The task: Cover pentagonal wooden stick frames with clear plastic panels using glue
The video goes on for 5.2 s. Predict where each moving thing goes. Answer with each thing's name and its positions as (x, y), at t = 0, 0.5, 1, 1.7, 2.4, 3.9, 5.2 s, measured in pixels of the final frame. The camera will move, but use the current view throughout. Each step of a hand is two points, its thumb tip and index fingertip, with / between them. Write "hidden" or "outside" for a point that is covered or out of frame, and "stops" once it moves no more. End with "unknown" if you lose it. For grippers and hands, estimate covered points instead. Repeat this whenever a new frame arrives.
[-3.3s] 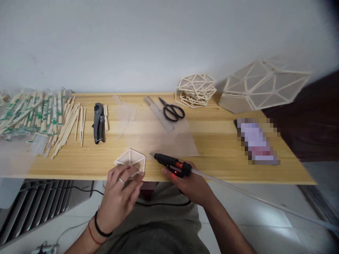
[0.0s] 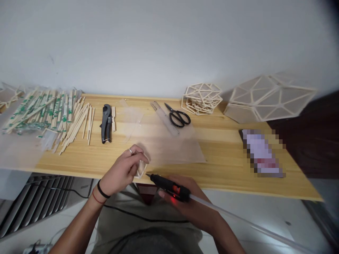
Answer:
black hot glue gun: (171, 188) (165, 188) (164, 190) (163, 189) (155, 204) (155, 206) (166, 198)
left hand: (136, 163)/(149, 164) (134, 159)/(139, 165) (134, 161)/(141, 164) stops
right hand: (159, 190)/(163, 195) (155, 191)/(161, 198) (154, 192)/(161, 201) (155, 190)/(162, 198) (160, 202)/(154, 202) (163, 206)/(154, 201) (158, 197)/(164, 205)

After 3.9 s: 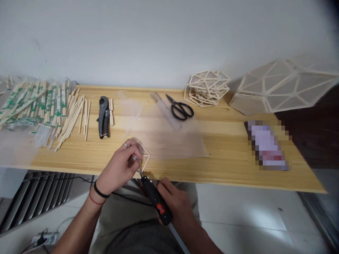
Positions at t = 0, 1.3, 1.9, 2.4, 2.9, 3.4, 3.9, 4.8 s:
black hot glue gun: (157, 200) (168, 194) (164, 192) (165, 191) (167, 187) (169, 183) (168, 178) (169, 173)
left hand: (138, 158)/(142, 161) (137, 160)/(143, 161) (140, 159)/(144, 161) (139, 159)/(143, 161) (142, 159)/(149, 156) (144, 159)/(151, 155) stops
right hand: (164, 200)/(156, 197) (160, 193)/(166, 201) (158, 194)/(163, 200) (159, 192)/(163, 198) (163, 188)/(168, 197) (164, 185)/(168, 192) (165, 181)/(169, 188) (164, 174)/(168, 184)

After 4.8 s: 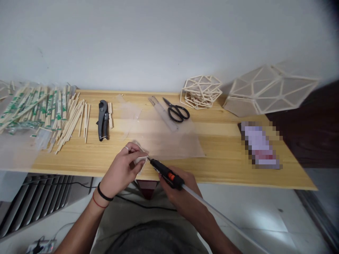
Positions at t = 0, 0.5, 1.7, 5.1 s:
black hot glue gun: (167, 174) (173, 169) (173, 168) hidden
left hand: (144, 160)/(151, 156) (141, 164)/(152, 157) (135, 184)/(145, 177) unknown
right hand: (162, 174)/(166, 184) (165, 170)/(167, 179) (166, 169)/(162, 173) unknown

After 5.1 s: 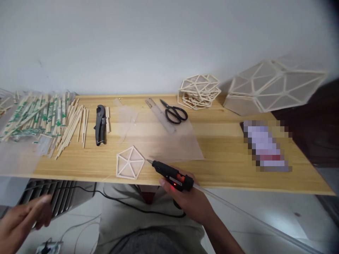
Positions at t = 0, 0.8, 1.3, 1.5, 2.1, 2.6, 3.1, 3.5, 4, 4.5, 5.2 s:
black hot glue gun: hidden (174, 174) (180, 170) (178, 170) (173, 173) (165, 191) (161, 191) (162, 191) (163, 189) (163, 184) (164, 175)

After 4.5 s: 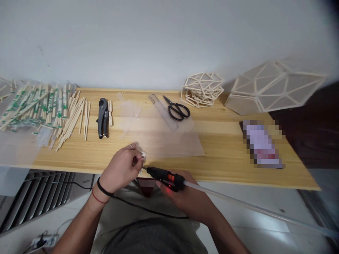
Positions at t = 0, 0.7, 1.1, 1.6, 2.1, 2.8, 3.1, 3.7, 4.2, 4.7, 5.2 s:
black hot glue gun: (166, 177) (166, 169) (166, 167) (167, 166) (168, 164) (171, 163) (173, 164) (173, 164) (173, 165) (176, 162) (179, 160)
pentagonal stick frame with plastic panel: (133, 161) (133, 160) (133, 160) (133, 160) (133, 160) (132, 160) (131, 161) (131, 160) (130, 161) (131, 161) (132, 153)
left hand: (142, 157)/(138, 168) (140, 157)/(138, 167) (141, 158)/(138, 168) (140, 160)/(138, 168) (141, 160)/(138, 168) (140, 162)/(146, 156) (139, 172)/(149, 163) (134, 186)/(146, 172) (125, 188)/(133, 176) (121, 180)/(126, 170) (121, 166)/(126, 163)
right hand: (160, 180)/(160, 190) (160, 172)/(165, 183) (160, 169)/(164, 181) (159, 170)/(163, 179) (160, 172)/(157, 174) (161, 166)/(162, 170) stops

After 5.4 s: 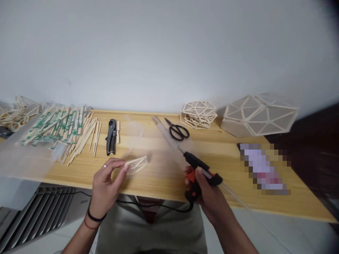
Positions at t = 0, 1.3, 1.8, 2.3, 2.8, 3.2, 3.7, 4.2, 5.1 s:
black hot glue gun: (201, 171) (202, 152) (200, 155) stops
pentagonal stick frame with plastic panel: (135, 166) (146, 193) (153, 199) (152, 211) (156, 209) (162, 210) (164, 212) (161, 211) (150, 203)
left hand: (126, 168)/(128, 167) (146, 196)/(149, 194) (152, 206)/(155, 204) (155, 216)/(155, 212) (144, 219)/(146, 211) (145, 218)/(145, 205) (147, 217)/(147, 211) (144, 214)/(145, 213) (130, 196)/(132, 199)
right hand: (194, 166)/(185, 171) (202, 151)/(202, 169) (162, 211)/(158, 199) (160, 209)/(159, 211) (166, 213)/(168, 212) (184, 211)/(181, 209) (186, 220)/(181, 210) (181, 220)/(177, 210) (166, 208)/(171, 213)

